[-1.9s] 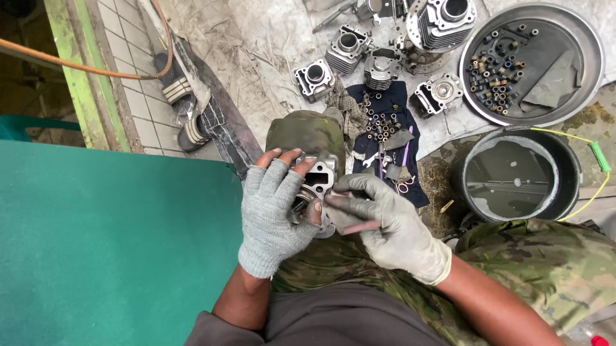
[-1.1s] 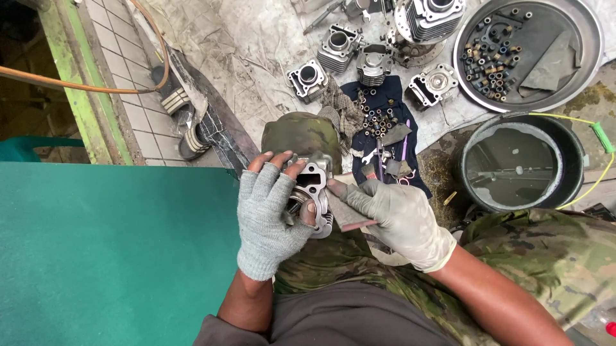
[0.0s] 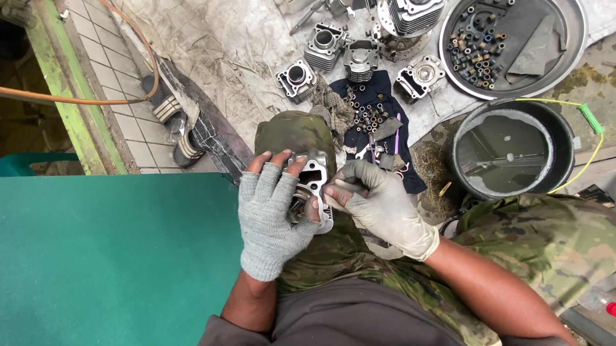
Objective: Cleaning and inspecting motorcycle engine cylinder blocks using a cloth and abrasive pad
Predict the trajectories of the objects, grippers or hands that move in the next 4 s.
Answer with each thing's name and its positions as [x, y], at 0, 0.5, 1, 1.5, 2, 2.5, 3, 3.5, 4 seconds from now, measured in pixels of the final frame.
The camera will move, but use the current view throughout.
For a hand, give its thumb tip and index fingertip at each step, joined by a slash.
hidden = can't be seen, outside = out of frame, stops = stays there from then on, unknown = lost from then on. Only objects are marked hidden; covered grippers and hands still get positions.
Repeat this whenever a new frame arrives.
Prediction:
left hand: [312, 198]/[306, 161] [314, 196]/[306, 159] [323, 195]/[312, 158] [329, 195]/[319, 159] [324, 197]/[316, 161] [326, 197]/[318, 162] [323, 195]/[315, 159] [326, 199]/[317, 160] [327, 198]/[318, 162]
right hand: [326, 190]/[331, 181] [337, 183]/[346, 193] [337, 181]/[350, 196] [331, 186]/[342, 200] [335, 185]/[342, 198] [337, 189]/[343, 197] [340, 189]/[338, 199] [340, 191]/[341, 201] [336, 188]/[337, 196]

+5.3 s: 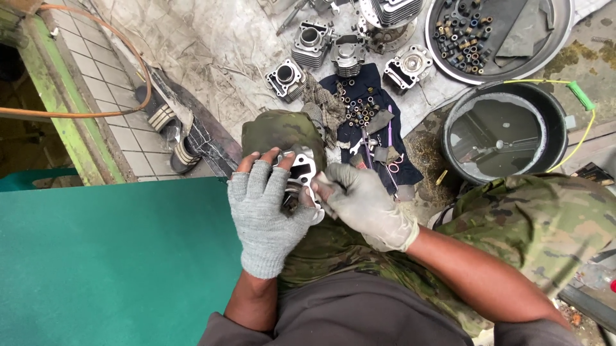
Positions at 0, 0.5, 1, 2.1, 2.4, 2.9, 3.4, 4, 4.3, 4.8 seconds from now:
finned aluminium cylinder block: [299, 186] [299, 186] [299, 186] [300, 185] [300, 185] [301, 186] [301, 186] [299, 187] [302, 186] [291, 197]
folded abrasive pad: [324, 189] [327, 184] [321, 187] [322, 187] [323, 184] [325, 186] [324, 190] [329, 204] [328, 190] [328, 170]
left hand: [305, 189]/[296, 156] [306, 189]/[295, 155] [307, 189]/[295, 155] [306, 187]/[295, 154] [307, 187]/[296, 154] [310, 188]/[297, 156] [306, 188]/[294, 156] [306, 188]/[295, 157] [308, 189]/[297, 155] [299, 201]/[294, 166]
right hand: [315, 185]/[319, 193] [318, 185]/[321, 181] [321, 184]/[324, 185] [323, 194]/[322, 191] [320, 183]/[319, 186] [324, 188]/[327, 194] [321, 191]/[323, 200] [324, 187]/[325, 198] [323, 182]/[322, 189] [323, 174]/[326, 178]

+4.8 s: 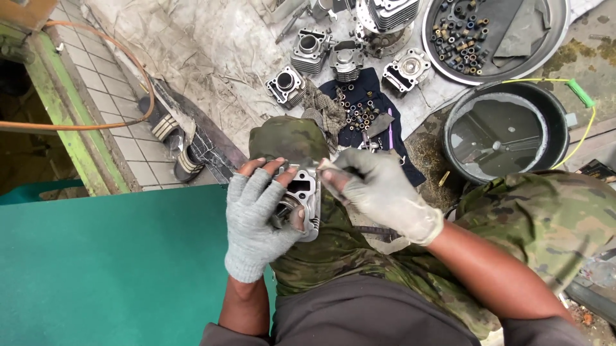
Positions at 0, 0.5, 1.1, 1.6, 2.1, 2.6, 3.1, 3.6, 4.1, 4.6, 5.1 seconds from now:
finned aluminium cylinder block: [294, 202] [296, 198] [296, 196] [295, 195] [295, 197] [288, 209] [295, 210] [296, 215] [352, 186] [385, 190] [451, 156]
folded abrasive pad: [329, 174] [325, 165] [332, 168] [335, 174] [332, 177] [320, 199] [329, 180] [337, 187] [406, 164] [443, 152] [519, 81]
left hand: [302, 205]/[296, 171] [308, 208]/[303, 170] [324, 211]/[268, 168] [314, 212]/[271, 166] [315, 217]/[273, 165] [305, 240]/[273, 178] [311, 232]/[247, 182] [300, 245]/[246, 211] [366, 224]/[305, 163] [372, 227]/[372, 160] [472, 161]/[450, 111]
right hand: [325, 178]/[327, 181] [316, 167]/[319, 164] [329, 171]/[328, 164] [328, 177]/[329, 175] [326, 186]/[324, 184] [316, 196]/[319, 193] [326, 179]/[323, 178] [335, 188]/[331, 187] [406, 158]/[400, 156] [443, 153]/[442, 150] [517, 80]/[518, 69]

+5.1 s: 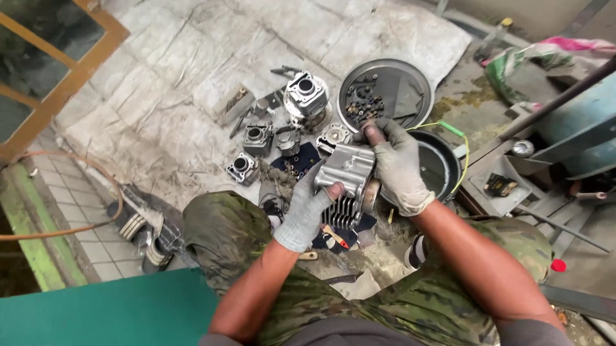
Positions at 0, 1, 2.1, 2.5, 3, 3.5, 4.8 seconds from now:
finned aluminium cylinder block: [346, 185] [305, 144] [303, 135] [307, 138] [309, 135] [313, 142] [317, 148]
folded abrasive pad: [367, 130] [383, 151] [322, 146] [326, 146] [326, 149] [343, 150] [352, 154]
left hand: [354, 183]/[339, 157] [287, 121]/[290, 131] [294, 111]/[280, 125] [300, 112]/[295, 123] [312, 106]/[294, 121] [306, 123]/[294, 140] [311, 129]/[302, 139]
right hand: [364, 129]/[364, 123] [388, 147]/[383, 142] [328, 154]/[323, 145] [329, 164]/[325, 141] [327, 159]/[324, 143] [340, 151]/[344, 149] [352, 156]/[348, 147]

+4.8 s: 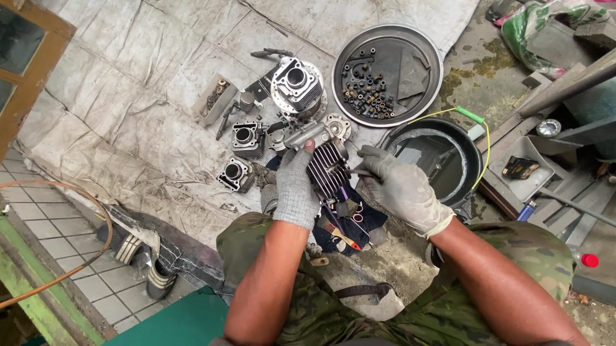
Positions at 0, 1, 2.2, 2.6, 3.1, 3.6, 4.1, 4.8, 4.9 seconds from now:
finned aluminium cylinder block: [317, 160] [318, 161] [326, 144] [297, 153] [279, 165] [272, 172] [279, 162] [310, 136] [314, 130]
folded abrasive pad: [362, 171] [344, 175] [341, 181] [363, 182] [368, 200] hidden hidden hidden hidden
low stool with worn cloth-covered seat: [371, 301] [371, 301] [371, 301] [371, 301] [371, 301] [371, 301] [363, 305] [360, 273] [361, 276]
left hand: [308, 142]/[297, 148] [316, 138]/[303, 143] [334, 149]/[318, 136] [289, 141]/[276, 137] [269, 156]/[261, 148] [262, 161]/[251, 152] [265, 151]/[253, 151] [308, 126]/[300, 128] [312, 125]/[305, 125]
right hand: [362, 174]/[356, 162] [355, 193]/[349, 182] [341, 190]/[337, 182] [364, 183]/[365, 170] [365, 209]/[358, 197] [348, 273]/[353, 274] outside/[309, 325] [349, 282]/[348, 289] [352, 285]/[348, 288]

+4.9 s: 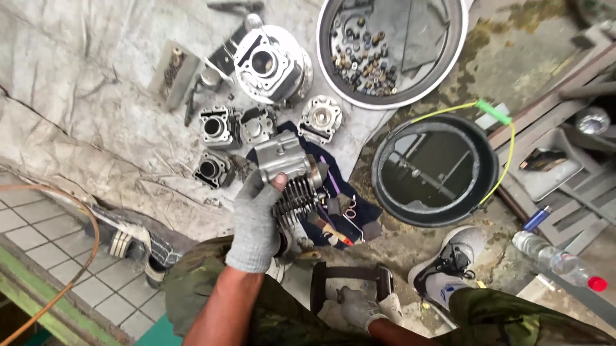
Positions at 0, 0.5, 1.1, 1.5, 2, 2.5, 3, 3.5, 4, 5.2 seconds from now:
finned aluminium cylinder block: [289, 176] [288, 216] [343, 333] [404, 329] outside [403, 330] [399, 345] outside [411, 341] outside
low stool with worn cloth-covered seat: [353, 296] [365, 331] [365, 331] hidden hidden hidden hidden hidden hidden hidden
left hand: [284, 178]/[278, 162] [285, 211]/[264, 187] outside/[313, 287] [377, 320]/[377, 305] outside [381, 296]/[383, 280] outside/[389, 309] outside/[417, 335] outside/[427, 338] outside/[418, 333]
right hand: [344, 301]/[341, 298] [351, 285]/[350, 275] outside outside outside/[461, 345] outside outside outside outside/[432, 342] outside

